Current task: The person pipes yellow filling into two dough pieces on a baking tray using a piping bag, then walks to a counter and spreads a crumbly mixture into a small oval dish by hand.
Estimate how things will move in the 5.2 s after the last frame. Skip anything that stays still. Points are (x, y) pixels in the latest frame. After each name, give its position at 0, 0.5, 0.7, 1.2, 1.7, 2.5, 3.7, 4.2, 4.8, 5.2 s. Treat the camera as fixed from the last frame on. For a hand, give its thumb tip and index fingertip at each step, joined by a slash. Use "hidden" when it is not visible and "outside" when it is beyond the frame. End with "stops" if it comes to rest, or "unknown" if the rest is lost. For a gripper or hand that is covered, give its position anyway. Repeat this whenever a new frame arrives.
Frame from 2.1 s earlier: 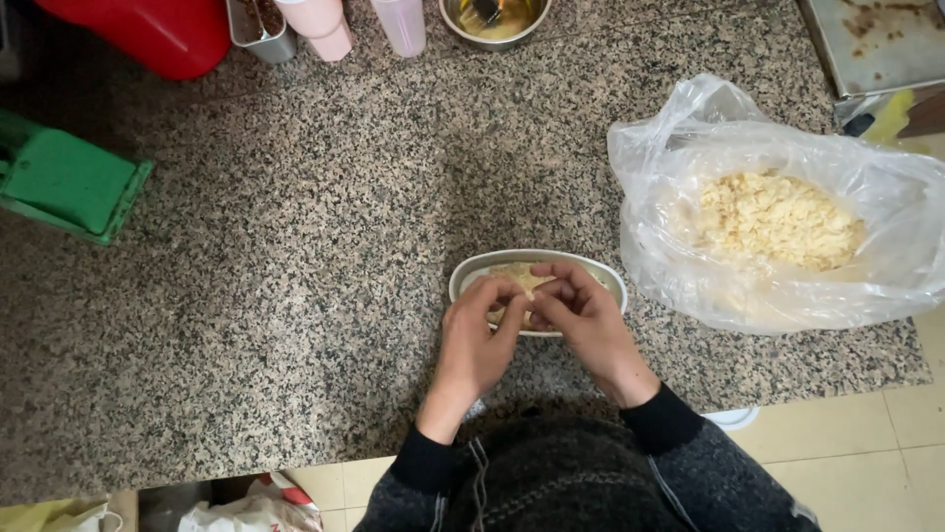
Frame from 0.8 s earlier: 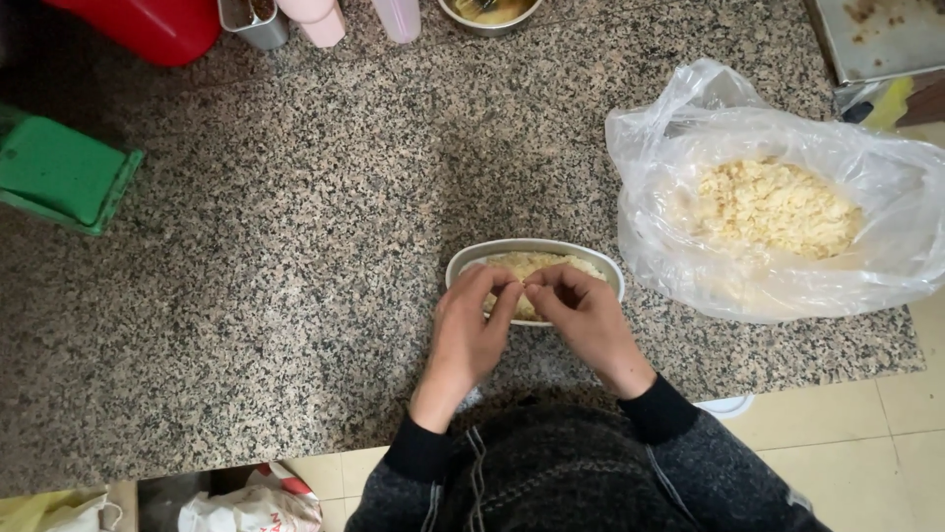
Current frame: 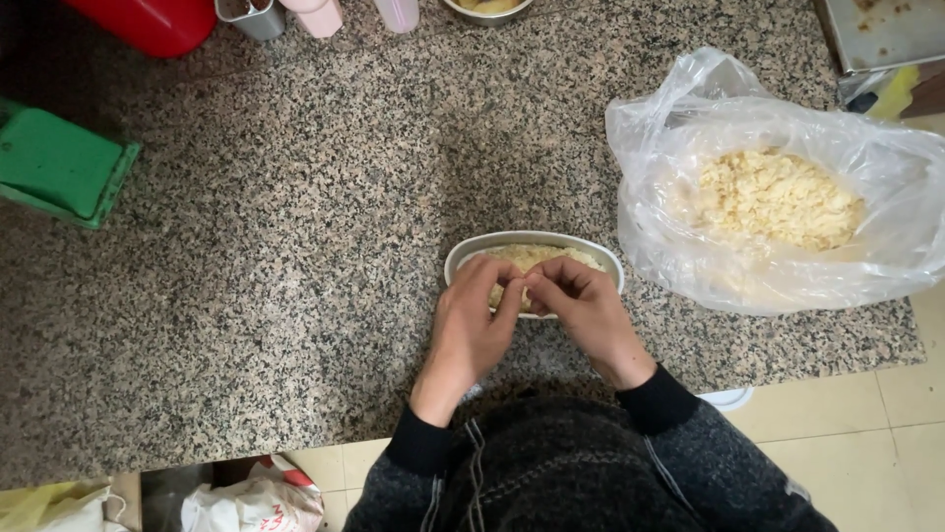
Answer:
left hand: (518, 282)/(520, 285) (502, 271)/(511, 281) (514, 275)/(520, 285) (498, 277)/(504, 285) (517, 281)/(522, 285) (512, 283)/(515, 289) (515, 282)/(522, 292) (512, 284)/(514, 290) (516, 285)/(518, 296) (493, 276)/(498, 276)
right hand: (523, 276)/(521, 282) (531, 276)/(527, 281) (523, 278)/(521, 286) (542, 269)/(531, 286) (529, 274)/(520, 294) (523, 283)/(519, 291) (530, 287)/(527, 288) (526, 286)/(525, 288) (530, 286)/(527, 288) (540, 279)/(534, 286)

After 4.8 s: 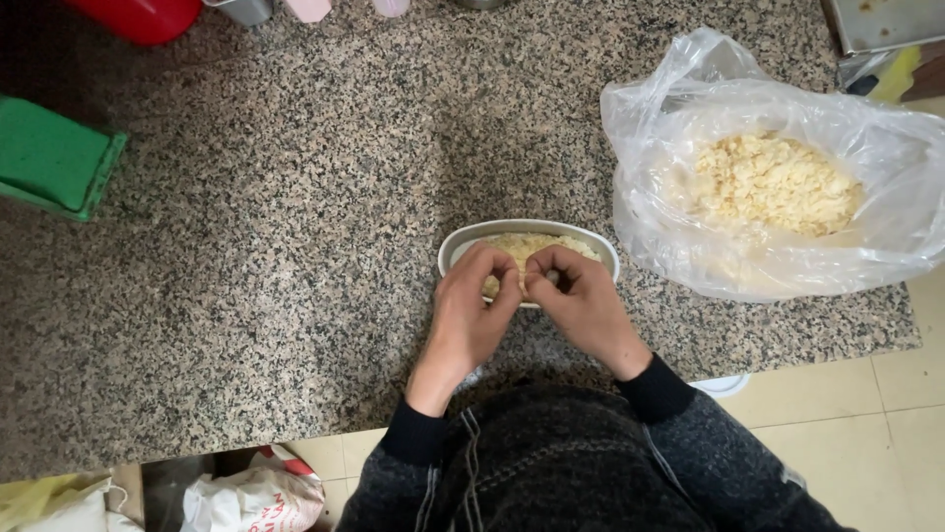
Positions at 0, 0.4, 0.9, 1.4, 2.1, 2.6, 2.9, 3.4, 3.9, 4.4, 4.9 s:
clump of pale yellow shredded topping: (523, 275) (533, 265) (518, 265) (525, 257) (514, 260) (525, 263) (522, 263) (520, 270) (526, 256) stops
left hand: (511, 274)/(514, 285) (488, 265)/(493, 265) (474, 264)/(474, 257) (510, 270)/(513, 268) (499, 256)/(504, 265) (495, 259)/(493, 259) (509, 264)/(513, 267) (507, 266)/(498, 255) (523, 278)/(523, 274) (501, 258)/(503, 258) (499, 257)/(504, 259)
right hand: (526, 275)/(523, 277) (535, 267)/(530, 275) (517, 267)/(521, 261) (522, 270)/(509, 240) (511, 268)/(507, 263) (526, 261)/(522, 270) (529, 263)/(521, 271) (549, 249)/(516, 269) (544, 255)/(520, 237) (533, 268)/(522, 239) (542, 266)/(528, 240)

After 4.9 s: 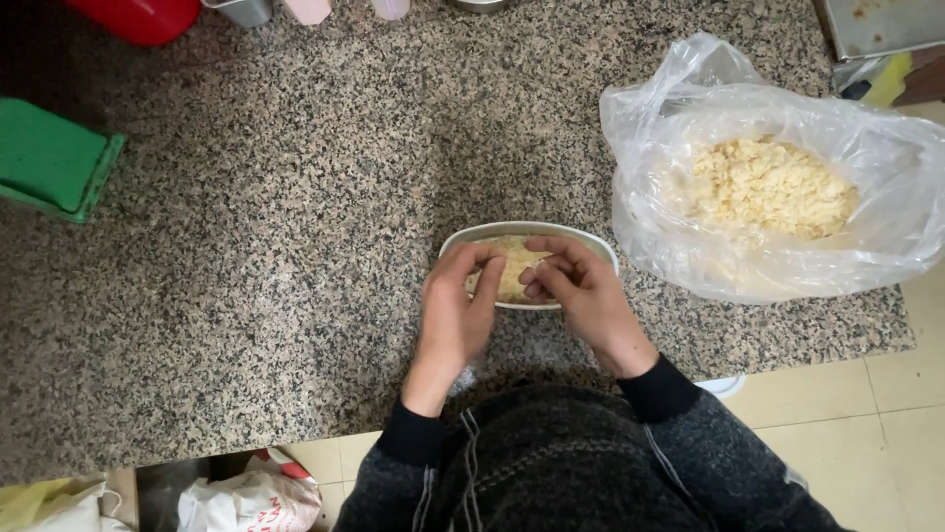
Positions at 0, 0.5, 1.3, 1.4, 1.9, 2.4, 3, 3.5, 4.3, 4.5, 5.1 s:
clump of pale yellow shredded topping: (532, 259) (524, 265) (520, 266) (522, 265) (545, 260) (528, 266) (517, 276) stops
left hand: (499, 258)/(504, 261) (509, 266)/(512, 270) (503, 258)/(511, 266) (503, 258)/(512, 266) (487, 256)/(488, 267) (488, 253)/(494, 260) (490, 256)/(492, 271) (491, 263)/(489, 257) (468, 253)/(475, 262) (485, 266)/(483, 259) (501, 265)/(499, 266)
right hand: (541, 267)/(527, 242) (531, 270)/(516, 252) (524, 266)/(518, 271) (524, 267)/(519, 271) (551, 255)/(542, 272) (530, 266)/(524, 264) (521, 277)/(513, 284) (523, 270)/(519, 276) (528, 268)/(521, 269) (544, 257)/(518, 260) (533, 274)/(518, 261)

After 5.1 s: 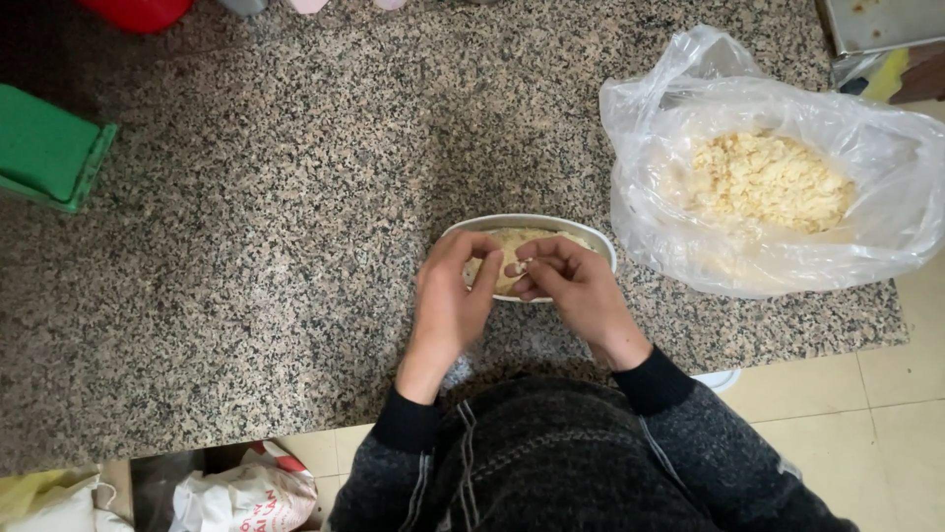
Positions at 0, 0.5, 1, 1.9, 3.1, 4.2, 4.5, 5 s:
left hand: (501, 256)/(498, 258) (502, 258)/(505, 259) (511, 267)/(515, 265) (494, 256)/(498, 258) (513, 267)/(514, 273) stops
right hand: (532, 266)/(517, 253) (530, 265)/(518, 248) (530, 265)/(516, 247) (519, 261)/(513, 271) stops

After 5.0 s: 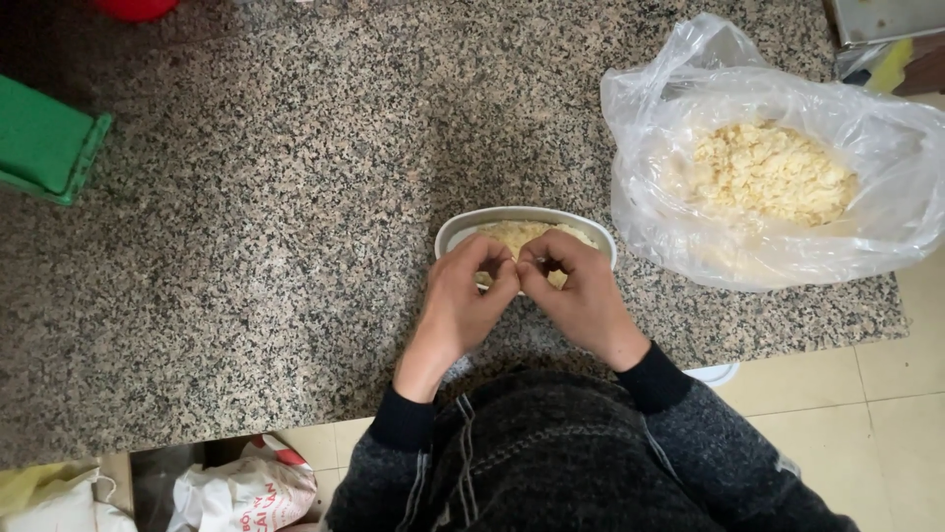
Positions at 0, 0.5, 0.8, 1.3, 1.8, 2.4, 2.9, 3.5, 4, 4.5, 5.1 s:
clump of pale yellow shredded topping: (515, 262) (517, 261) (519, 263) (519, 260) (533, 250) (524, 254) (518, 250) (525, 253) (521, 254) stops
left hand: (509, 263)/(511, 272) (508, 260)/(509, 273) (510, 262)/(512, 274) (512, 261)/(513, 269) (491, 247)/(494, 254) (488, 252)/(485, 246) (514, 259)/(507, 255) (517, 258)/(520, 261) (514, 260)/(516, 265) (510, 262)/(513, 265) (514, 268)/(510, 270)
right hand: (520, 259)/(519, 263) (522, 259)/(522, 261) (528, 257)/(523, 267) (528, 256)/(523, 269) (543, 252)/(538, 260) (542, 254)/(519, 245) (542, 264)/(511, 231) (518, 249)/(514, 251) (523, 252)/(519, 260) (522, 253)/(518, 262) (527, 254)/(523, 266)

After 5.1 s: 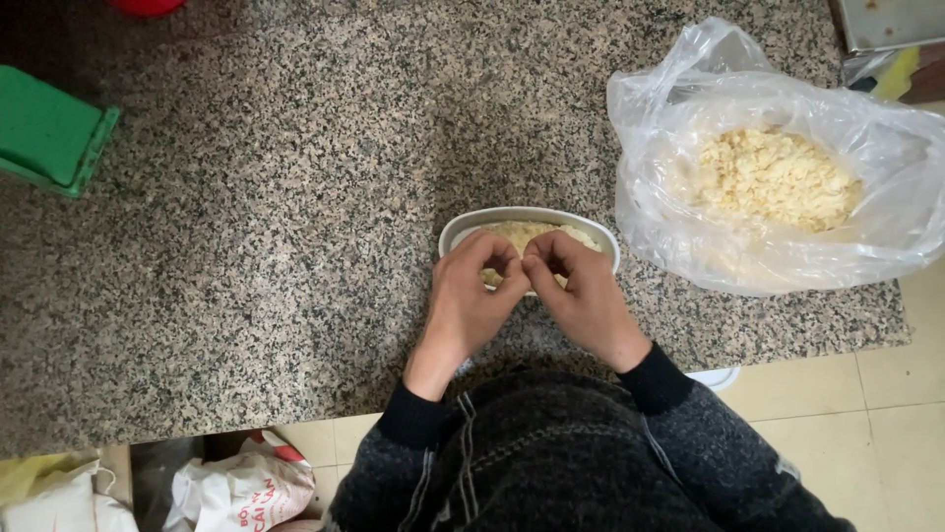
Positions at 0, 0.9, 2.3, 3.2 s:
clump of pale yellow shredded topping: (521, 259) (537, 245) (551, 250) (561, 252)
left hand: (518, 268)/(514, 270) (477, 242)/(481, 244) (485, 275)/(483, 266) (525, 281)/(544, 231)
right hand: (531, 254)/(527, 267) (546, 249)/(543, 243) (559, 257)/(549, 250) (570, 241)/(546, 241)

